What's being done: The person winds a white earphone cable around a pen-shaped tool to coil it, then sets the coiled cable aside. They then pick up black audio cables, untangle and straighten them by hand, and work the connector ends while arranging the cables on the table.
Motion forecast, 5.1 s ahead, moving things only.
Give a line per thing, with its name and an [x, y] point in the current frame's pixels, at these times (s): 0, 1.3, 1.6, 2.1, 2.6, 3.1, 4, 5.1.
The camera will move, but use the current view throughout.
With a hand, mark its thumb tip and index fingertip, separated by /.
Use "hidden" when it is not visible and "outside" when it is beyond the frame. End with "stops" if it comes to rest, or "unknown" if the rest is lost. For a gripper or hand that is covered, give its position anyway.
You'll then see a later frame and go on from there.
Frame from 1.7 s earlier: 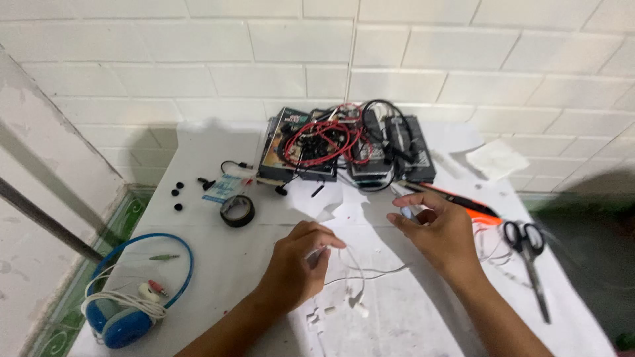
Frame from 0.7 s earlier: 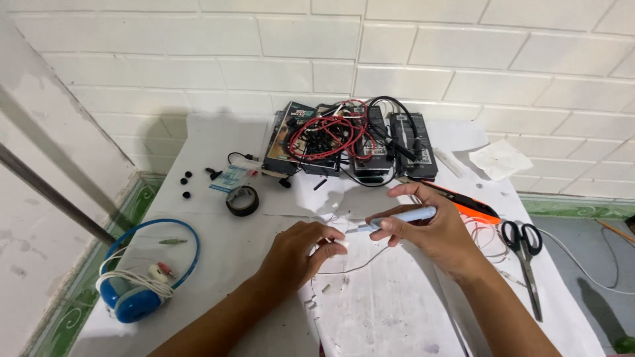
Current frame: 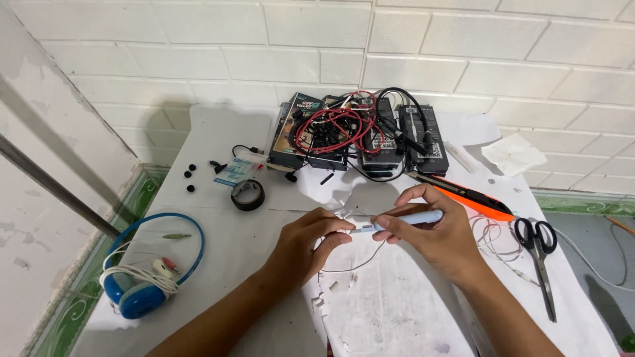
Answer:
white earphone cable: [349, 260] [352, 257] [353, 258] [356, 258] [359, 260] [371, 237] [509, 216] [634, 225]
light blue pen-shaped craft knife: [399, 222] [400, 228] [399, 229] [398, 233] [412, 216] [442, 301] [449, 329] [449, 329]
left hand: [348, 234]/[353, 228] [341, 236]/[346, 236] [340, 235]/[345, 242] [346, 242]/[349, 237] [350, 239]/[357, 221] [341, 229]/[324, 229] [507, 228]/[490, 206] [468, 155]/[484, 193]
right hand: [383, 223]/[399, 206] [380, 233]/[391, 223] [377, 236]/[390, 228] [372, 241]/[386, 235] [391, 218]/[403, 211] [421, 308]/[408, 291] [538, 210]/[539, 200] outside/[622, 213]

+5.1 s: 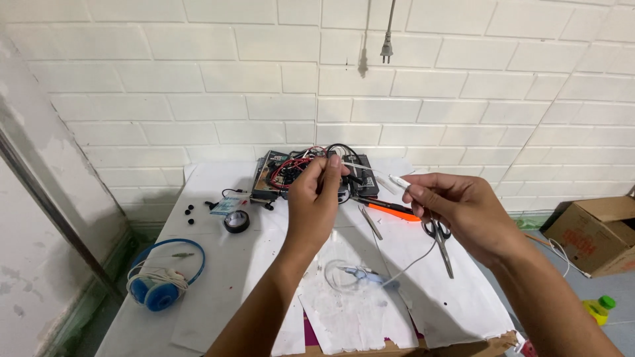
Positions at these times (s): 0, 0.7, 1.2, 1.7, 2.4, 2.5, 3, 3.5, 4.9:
white earphone cable: [397, 182] [385, 206] [378, 222] [370, 227] [361, 223] [360, 224] [361, 229] [356, 234] [370, 238]
left hand: [335, 161]/[349, 177] [322, 181]/[332, 182] [315, 194]/[316, 192] [336, 215]/[340, 200] [342, 228]/[345, 223] [337, 229]/[346, 223] [336, 243]/[342, 232] [332, 250]/[335, 238] [354, 243]/[354, 241]
right hand: [416, 190]/[404, 183] [403, 213]/[397, 212] [399, 232]/[396, 246] [388, 236]/[383, 246] [379, 227]/[371, 226] [375, 227]/[366, 228] [359, 238]/[350, 235] [346, 241]/[340, 238] [369, 237]/[358, 239]

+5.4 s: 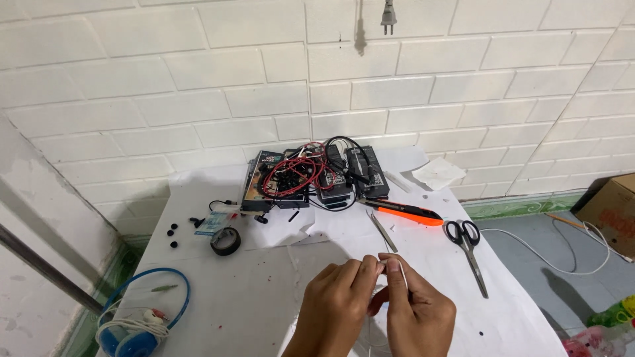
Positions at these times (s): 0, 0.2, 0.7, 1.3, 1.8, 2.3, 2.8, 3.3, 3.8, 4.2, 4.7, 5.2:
white earphone cable: [391, 266] [391, 267] [391, 269] [395, 279] [392, 279] [393, 275] [400, 270] [400, 269] [397, 269] [396, 271] [400, 275] [404, 295]
left hand: [374, 275]/[374, 264] [377, 272]/[374, 264] [374, 278]/[375, 270] [375, 296]/[372, 308] [377, 295]/[375, 301] [375, 293]/[382, 278] [374, 288]/[379, 280] [376, 286]/[381, 269] [377, 285]/[380, 277] [377, 287]/[381, 278] [377, 292]/[384, 274] [388, 297]/[400, 282]
right hand: [389, 266]/[380, 264] [391, 266]/[380, 263] [386, 271]/[379, 267] [406, 278]/[390, 281] [402, 278]/[390, 279] [401, 270]/[388, 276] [393, 280]/[387, 274] [393, 277]/[387, 272] [394, 281]/[390, 274] [393, 281]/[390, 273] [394, 285]/[394, 279] [388, 303]/[393, 285]

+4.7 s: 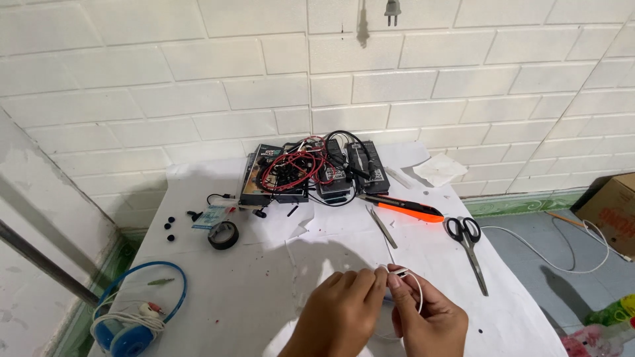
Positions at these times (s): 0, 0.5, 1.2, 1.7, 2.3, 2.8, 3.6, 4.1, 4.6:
white earphone cable: [398, 272] [402, 292] [401, 295] [400, 295] [400, 284] [390, 281] [374, 286] [373, 285] [369, 286]
left hand: [375, 288]/[382, 270] [386, 293]/[398, 278] [389, 295]/[394, 279] [389, 296]/[393, 284] [365, 302]/[385, 278] [379, 291]/[369, 247] [363, 292]/[362, 278] [363, 290]/[355, 275] [361, 293]/[355, 287]
right hand: [392, 281]/[392, 275] [386, 299]/[391, 282] [387, 300]/[390, 272] [387, 298]/[387, 278] [389, 294]/[388, 285] [401, 285]/[393, 277] [389, 298]/[386, 282] [384, 302]/[383, 287] [384, 304]/[380, 287]

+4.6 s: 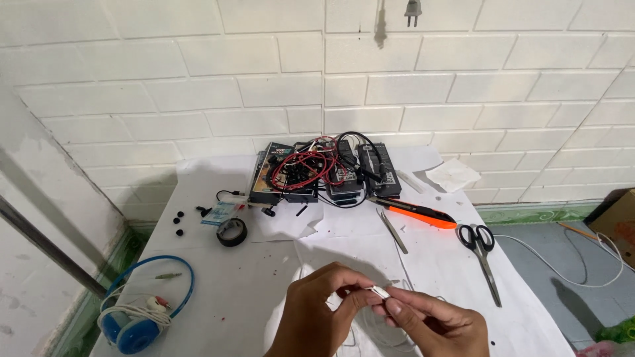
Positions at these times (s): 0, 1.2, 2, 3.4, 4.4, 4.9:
left hand: [372, 300]/[366, 294] [374, 302]/[369, 291] [362, 293]/[353, 284] [374, 328]/[366, 289] [368, 321]/[363, 288] [371, 319]/[359, 287]
right hand: [394, 312]/[390, 295] [388, 308]/[388, 298] [384, 305]/[390, 296] [387, 313]/[385, 290] [381, 309]/[380, 292] [379, 306]/[374, 296]

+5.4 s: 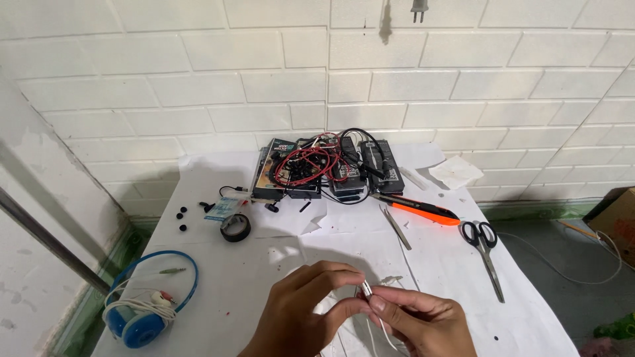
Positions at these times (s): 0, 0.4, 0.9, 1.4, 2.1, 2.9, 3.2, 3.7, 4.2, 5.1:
white earphone cable: [366, 291] [365, 295] [364, 297] [367, 300] [372, 304] [429, 236] [466, 219] [420, 247] [426, 259] [406, 307]
left hand: [367, 313]/[359, 284] [360, 300]/[361, 287] [358, 304]/[356, 294] [361, 307]/[355, 301] [356, 304]/[367, 301] [438, 252]/[448, 239] [438, 251]/[446, 281] [406, 258]/[401, 262] [431, 295]/[433, 287] [409, 299]/[387, 296]
right hand: [380, 306]/[374, 296] [376, 312]/[372, 302] [376, 316]/[374, 304] [373, 316]/[382, 314] [381, 314]/[417, 329] [452, 232]/[463, 213] [512, 191]/[512, 176] [451, 256]/[438, 241] [446, 262]/[442, 257] [426, 312]/[428, 310]

